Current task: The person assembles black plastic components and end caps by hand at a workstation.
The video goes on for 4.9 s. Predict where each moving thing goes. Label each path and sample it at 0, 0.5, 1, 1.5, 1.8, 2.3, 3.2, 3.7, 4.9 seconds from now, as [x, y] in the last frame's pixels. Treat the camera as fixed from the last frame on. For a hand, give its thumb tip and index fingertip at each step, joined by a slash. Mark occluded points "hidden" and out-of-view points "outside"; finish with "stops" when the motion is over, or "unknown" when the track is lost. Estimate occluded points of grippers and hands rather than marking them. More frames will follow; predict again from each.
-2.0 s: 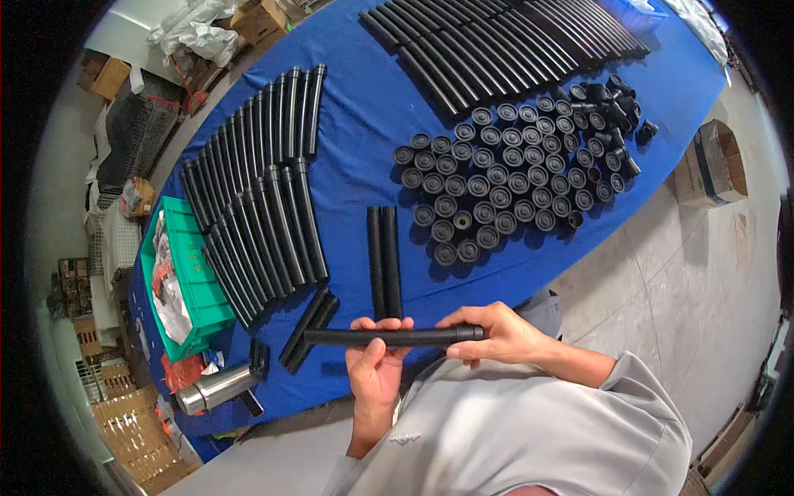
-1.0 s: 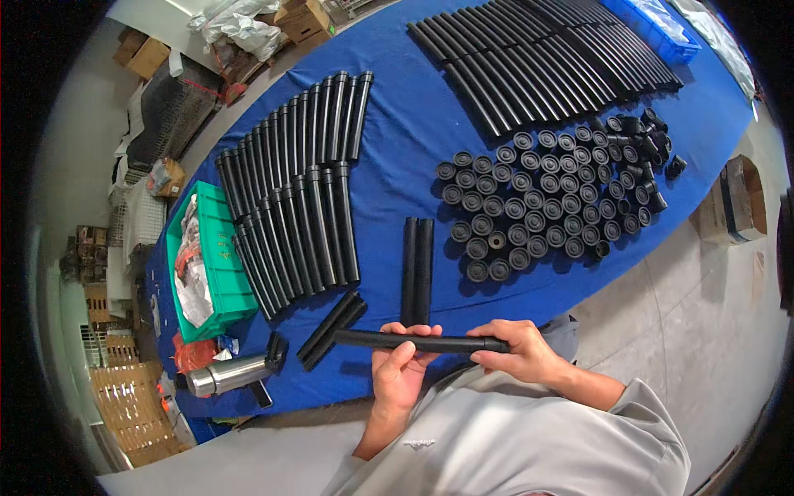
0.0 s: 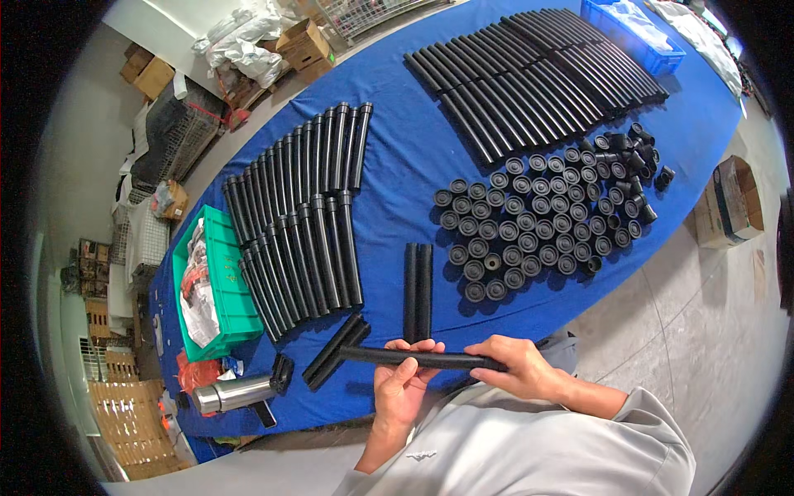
black plastic tube with end cap: [422, 358] [422, 363] [420, 359] [423, 361] [425, 363] [427, 363] [434, 366] [219, 194] [228, 202]
left hand: [414, 362]/[405, 346] [410, 366]/[401, 351] [410, 364]/[400, 347] [412, 369]/[401, 352] [411, 368]/[401, 350] [417, 372]/[408, 352] [412, 381]/[407, 359] [229, 203]/[229, 209] [249, 204]/[242, 207]
right hand: [476, 378]/[468, 349] [473, 376]/[466, 352] [472, 377]/[466, 350] [474, 384]/[465, 355] [475, 381]/[467, 355] [478, 377]/[471, 352] [499, 364]/[487, 331] [504, 346]/[500, 328] [513, 348]/[507, 334]

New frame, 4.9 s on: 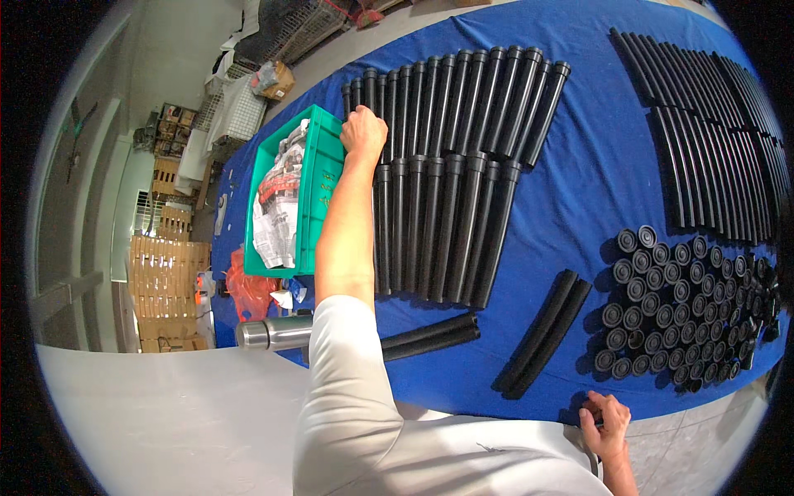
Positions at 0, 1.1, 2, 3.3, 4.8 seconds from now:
black plastic tube with end cap: [349, 108] [354, 107] [361, 127] stops
black plastic tube: [537, 331] [537, 331] [529, 301] [528, 301] [513, 430]
round black end cap: [604, 361] [604, 361] [604, 361] [648, 390] [654, 396]
left hand: [374, 117]/[363, 117] [384, 121]/[361, 124] [522, 325]/[516, 309] [522, 326]/[515, 308] [488, 449]/[500, 425]
right hand: [586, 410]/[591, 395] [584, 410]/[591, 393] [590, 374]/[618, 356] [636, 395]/[663, 380] [529, 455]/[532, 425]

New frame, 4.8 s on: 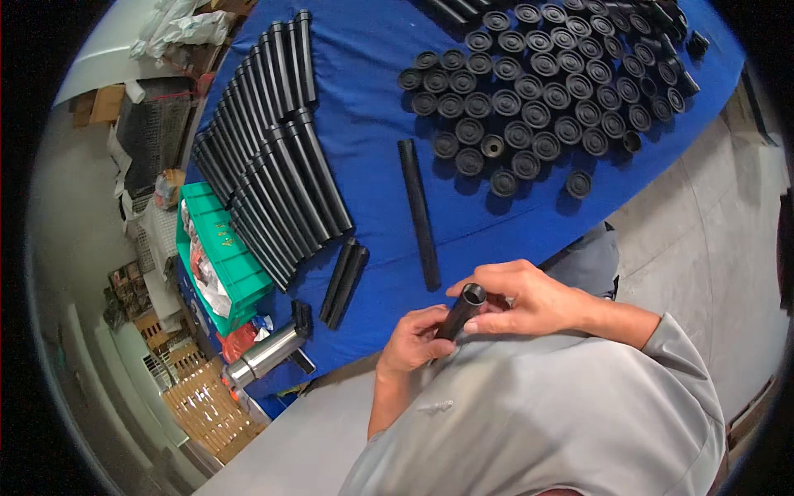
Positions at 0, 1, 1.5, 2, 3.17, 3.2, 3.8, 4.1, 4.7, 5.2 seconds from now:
black plastic tube: [458, 316] [467, 319] [457, 340] [460, 336] [406, 290] [407, 291] [397, 294] [396, 297] [399, 296] [401, 292]
round black end cap: [578, 185] [578, 185] [578, 185] [578, 185] [581, 185] [579, 187] [486, 280] [485, 286] [483, 281] [482, 276]
left hand: [454, 348]/[460, 319] [469, 340]/[453, 313] [445, 346]/[456, 326] [455, 354]/[465, 329] [414, 305]/[412, 277] [416, 305]/[413, 277] [416, 298]/[399, 278] [419, 298]/[403, 277] [427, 291]/[412, 274] [420, 288]/[411, 271]
right hand: [477, 332]/[462, 300] [484, 328]/[464, 298] [477, 344]/[459, 321] [470, 344]/[464, 320] [573, 202]/[581, 163] [574, 201]/[580, 164] [486, 300]/[472, 265] [486, 303]/[475, 267] [488, 296]/[475, 263] [482, 297]/[470, 259]

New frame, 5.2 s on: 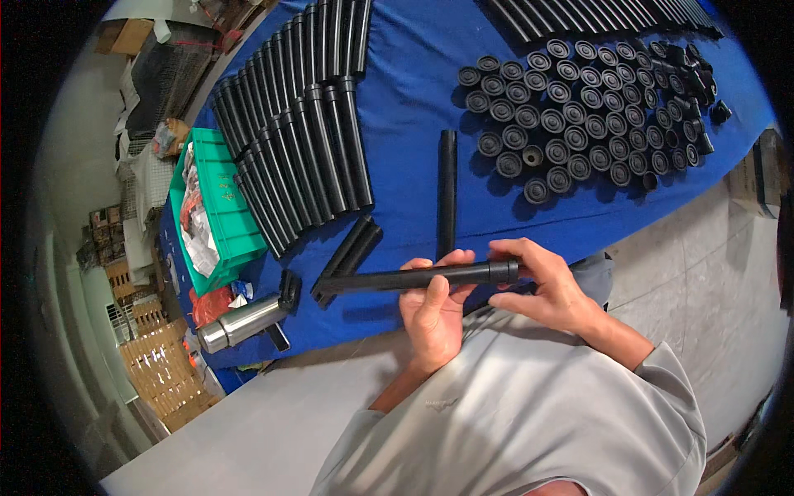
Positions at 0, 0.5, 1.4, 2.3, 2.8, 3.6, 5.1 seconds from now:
black plastic tube: [409, 279] [425, 284] [423, 280] [432, 279] [427, 273] [427, 285] [424, 290]
round black end cap: [504, 272] [516, 274] [517, 272] [520, 267] [519, 262] [529, 271] [503, 297]
left hand: [435, 276]/[428, 258] [423, 286]/[411, 269] [411, 278]/[412, 257] [417, 278]/[415, 265] [415, 275]/[413, 254] [428, 292]/[414, 257] [411, 312]/[413, 283]
right hand: [495, 294]/[491, 255] [501, 289]/[500, 258] [499, 288]/[498, 256] [500, 288]/[498, 253] [500, 295]/[491, 239] [502, 295]/[505, 261] [486, 315]/[479, 279]

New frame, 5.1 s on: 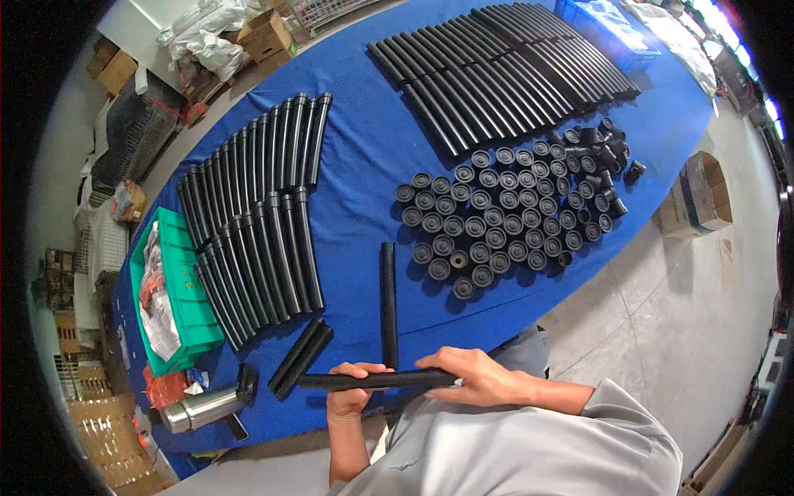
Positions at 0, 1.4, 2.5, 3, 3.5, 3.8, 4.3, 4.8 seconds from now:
black plastic tube: [375, 379] [362, 375] [380, 361] [390, 357] [391, 350] [395, 349] [397, 353] [394, 355]
black plastic tube: [388, 305] [400, 254] [406, 258] stops
round black end cap: [445, 377] [431, 379] [455, 350] [459, 350] [461, 350] [462, 351] [468, 354] [461, 361]
left hand: [365, 399]/[364, 374] [348, 387]/[348, 369] [364, 366]/[371, 345] [385, 364]/[376, 343] [385, 358]/[382, 336] [388, 357]/[385, 336] [394, 361]/[390, 341] [391, 364]/[394, 342]
right hand: [433, 394]/[422, 365] [430, 315]/[417, 285] [439, 371]/[432, 334] [444, 365]/[443, 346] [444, 364]/[443, 344] [444, 364]/[443, 344] [448, 366]/[446, 346] [448, 369]/[445, 342]

